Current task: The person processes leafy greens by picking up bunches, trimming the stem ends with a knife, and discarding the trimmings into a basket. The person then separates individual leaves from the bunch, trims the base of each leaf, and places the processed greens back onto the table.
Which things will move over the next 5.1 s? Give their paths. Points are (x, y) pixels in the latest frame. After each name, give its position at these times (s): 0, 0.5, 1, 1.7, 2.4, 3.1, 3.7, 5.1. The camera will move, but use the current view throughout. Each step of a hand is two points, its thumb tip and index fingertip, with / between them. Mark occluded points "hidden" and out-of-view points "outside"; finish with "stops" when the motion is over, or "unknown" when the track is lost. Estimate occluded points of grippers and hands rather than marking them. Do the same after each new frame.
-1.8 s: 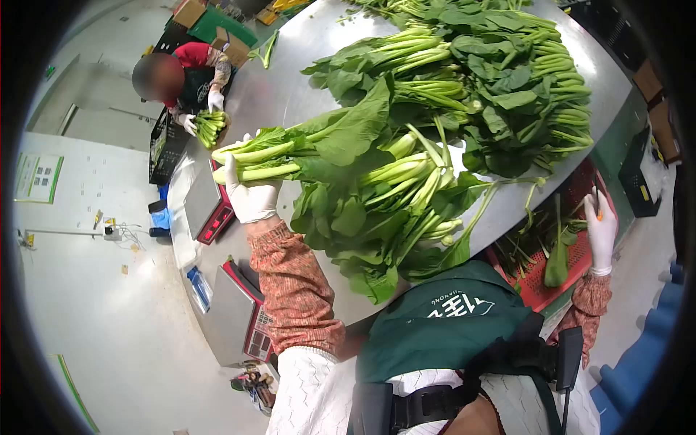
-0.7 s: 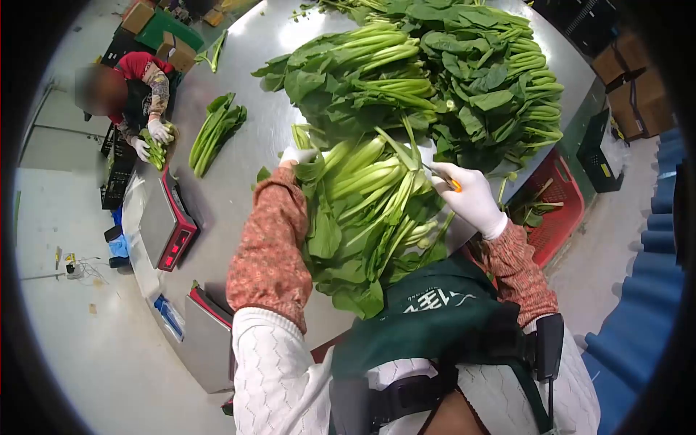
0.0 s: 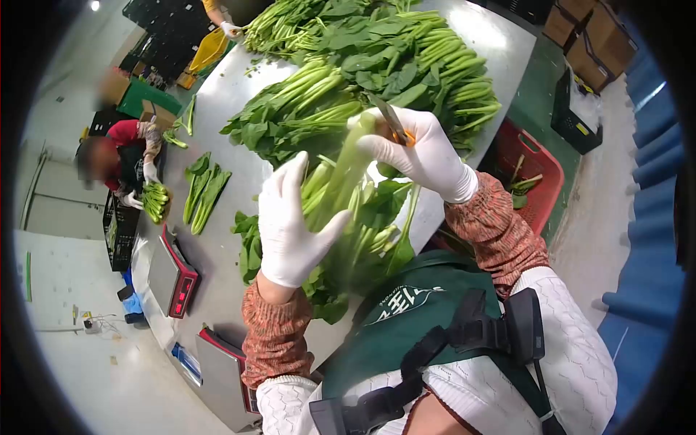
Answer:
orange-handled knife: (396, 125) (485, 166) (544, 160) (515, 153) (341, 184) (440, 193) (506, 147) (462, 172)
bunch of leafy greens: (343, 190) (433, 190) (481, 171) (299, 195) (251, 241) (388, 210) (417, 177) (212, 206)
left hand: (330, 204)/(311, 156) (453, 186)/(449, 162) (503, 175)/(497, 131) (239, 166)/(270, 121) (257, 228)/(250, 220) (394, 203)/(396, 172) (442, 173)/(439, 138) (167, 239)/(173, 236)
right hand: (361, 144)/(353, 126) (484, 164)/(482, 140) (517, 161)/(514, 162) (494, 151)/(495, 135) (325, 199)/(331, 186) (433, 183)/(431, 162) (466, 157)/(463, 115) (453, 176)/(454, 151)

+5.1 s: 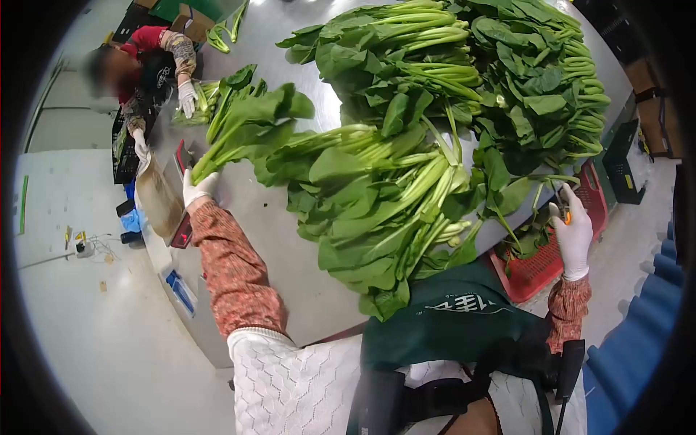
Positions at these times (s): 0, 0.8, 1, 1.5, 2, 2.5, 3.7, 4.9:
orange-handled knife: (564, 210) (503, 189) (510, 213) (501, 229) (504, 228) (546, 206) (574, 208) (541, 244)
bunch of leafy greens: hidden (408, 219) (427, 226) (461, 259) (470, 258) (464, 269) (402, 256) (488, 269)
left hand: (183, 168)/(192, 162) (434, 184)/(421, 173) (437, 202)/(430, 184) (487, 232)/(477, 219) (489, 247)/(484, 232) (483, 273)/(479, 248) (415, 254)/(416, 236) (495, 268)/(500, 255)
right hand: (555, 208)/(566, 185) (490, 186)/(488, 195) (504, 211)/(503, 196) (505, 227)/(502, 207) (503, 233)/(511, 220) (526, 217)/(523, 194) (570, 199)/(571, 184) (519, 267)/(509, 241)

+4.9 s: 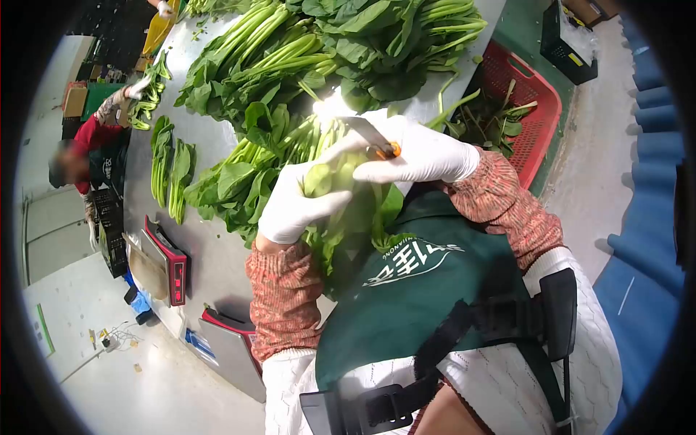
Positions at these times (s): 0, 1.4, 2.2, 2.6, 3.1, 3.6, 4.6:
orange-handled knife: (377, 141) (514, 127) (365, 125) (433, 89) (405, 111) (418, 102) (480, 77)
bunch of leafy greens: (329, 196) (182, 287) (329, 190) (335, 181) (327, 190) (231, 219) (182, 256)
left hand: (347, 192)/(351, 177) (153, 281)/(150, 276) (330, 180)/(311, 154) (353, 174)/(344, 149) (343, 177)/(330, 147) (133, 263)/(132, 235) (160, 254)/(156, 231)
right hand: (357, 177)/(332, 158) (482, 116)/(481, 112) (339, 155)/(334, 132) (414, 88)/(406, 70) (406, 115)/(392, 94) (407, 110)/(400, 101) (532, 13)/outside

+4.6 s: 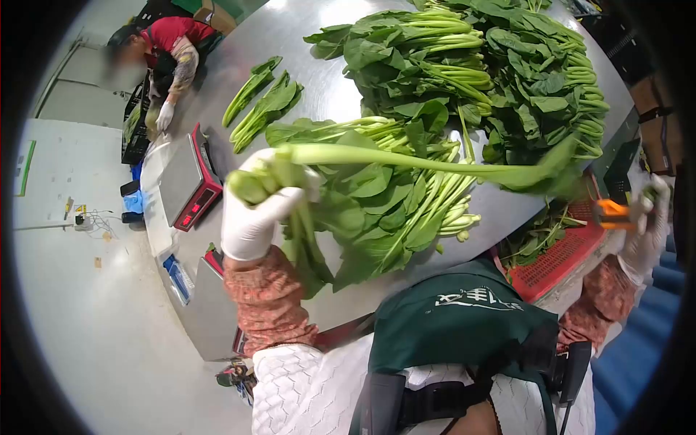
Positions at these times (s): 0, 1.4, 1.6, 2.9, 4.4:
orange-handled knife: (609, 211) (546, 209) (502, 176) (557, 205) (535, 178)
bunch of leafy greens: (288, 201) (266, 94) stops
bunch of leafy greens: hidden hidden hidden (528, 209) (367, 272)
left hand: (295, 190)/(297, 157) (244, 115)/(250, 113) (264, 123)/(269, 116) (538, 211)/(532, 195) (353, 227)/(348, 219)
right hand: (654, 199)/(653, 177) (544, 210)/(549, 197) (493, 181)/(495, 177) (558, 203)/(558, 182) (521, 188)/(520, 175)

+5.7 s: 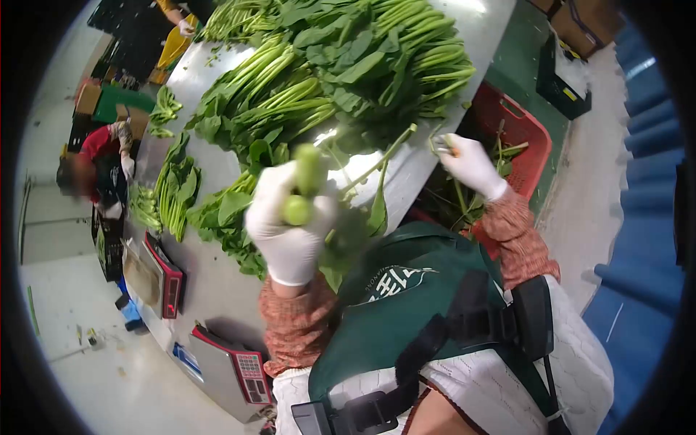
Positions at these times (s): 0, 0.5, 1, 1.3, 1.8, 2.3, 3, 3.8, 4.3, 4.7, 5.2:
orange-handled knife: (446, 149) (425, 169) (404, 204) (423, 197) (455, 184) (374, 188) (357, 181) (421, 108) (360, 178) (342, 177) (357, 167)
bunch of leafy greens: (312, 207) (216, 250) (224, 320) (220, 331) (222, 324) (221, 330) (304, 231) (208, 286) (206, 301) (290, 229) (285, 228)
long-stemmed green leaf: (364, 185) (364, 185) (357, 212) (449, 165) hidden hidden hidden hidden hidden hidden hidden
loose leafy stem: hidden hidden (333, 237) (333, 237) (404, 192) hidden hidden hidden hidden hidden hidden
left hand: (321, 187)/(313, 160) (149, 292)/(141, 277) (171, 347)/(174, 349) (188, 332)/(186, 330) (203, 310)/(193, 304) (224, 302)/(216, 301) (316, 224)/(301, 204) (200, 269)/(189, 262) (203, 285)/(187, 276) (304, 229)/(278, 198) (303, 222)/(285, 206)
right hand: (441, 149)/(436, 136) (417, 179)/(405, 159) (380, 227)/(375, 225) (478, 170)/(472, 154) (428, 191)/(417, 186) (345, 210)/(335, 205) (334, 192)/(327, 178) (413, 120)/(407, 103) (342, 193)/(337, 185) (313, 207)/(306, 194) (349, 171)/(333, 155)

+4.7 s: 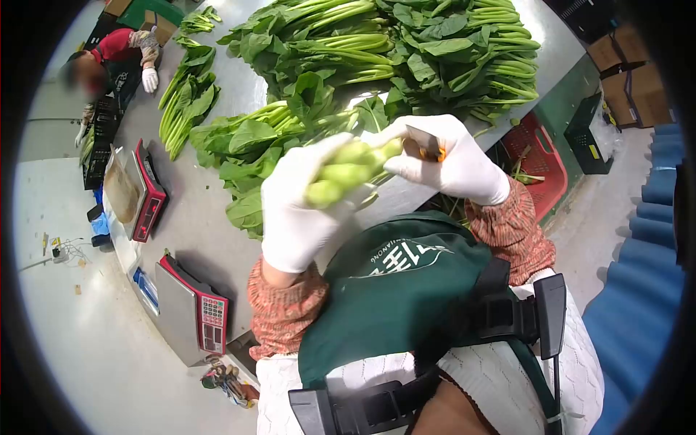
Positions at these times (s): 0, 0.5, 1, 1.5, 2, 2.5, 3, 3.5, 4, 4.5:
orange-handled knife: (428, 145) (419, 139) (433, 131) (429, 123) (399, 145) (466, 159) (371, 123) (397, 127) (406, 161) (381, 178)
bunch of leafy greens: (339, 179) (334, 176) (229, 158) (180, 112) (197, 99) stops
leafy green stalk: hidden hidden hidden hidden hidden hidden (331, 154) (334, 169) (343, 202) (351, 201)
small leafy sprig: hidden hidden hidden (352, 191) (352, 191) (402, 179) (415, 175) stops
left hand: (362, 185)/(348, 139) (360, 177)/(344, 152) (154, 177)/(159, 163) (142, 142)/(146, 137) (181, 162)/(187, 156) (284, 181)/(281, 172) (339, 176)/(334, 161) (341, 166)/(337, 143) (345, 187)/(351, 173) (358, 208)/(357, 191)
right hand: (384, 164)/(378, 147) (408, 140)/(398, 118) (413, 127)/(402, 124) (412, 125)/(406, 124) (393, 147)/(387, 141) (454, 159)/(449, 155) (349, 114)/(353, 112) (371, 142)/(367, 131) (396, 168)/(384, 153) (367, 201)/(374, 193)

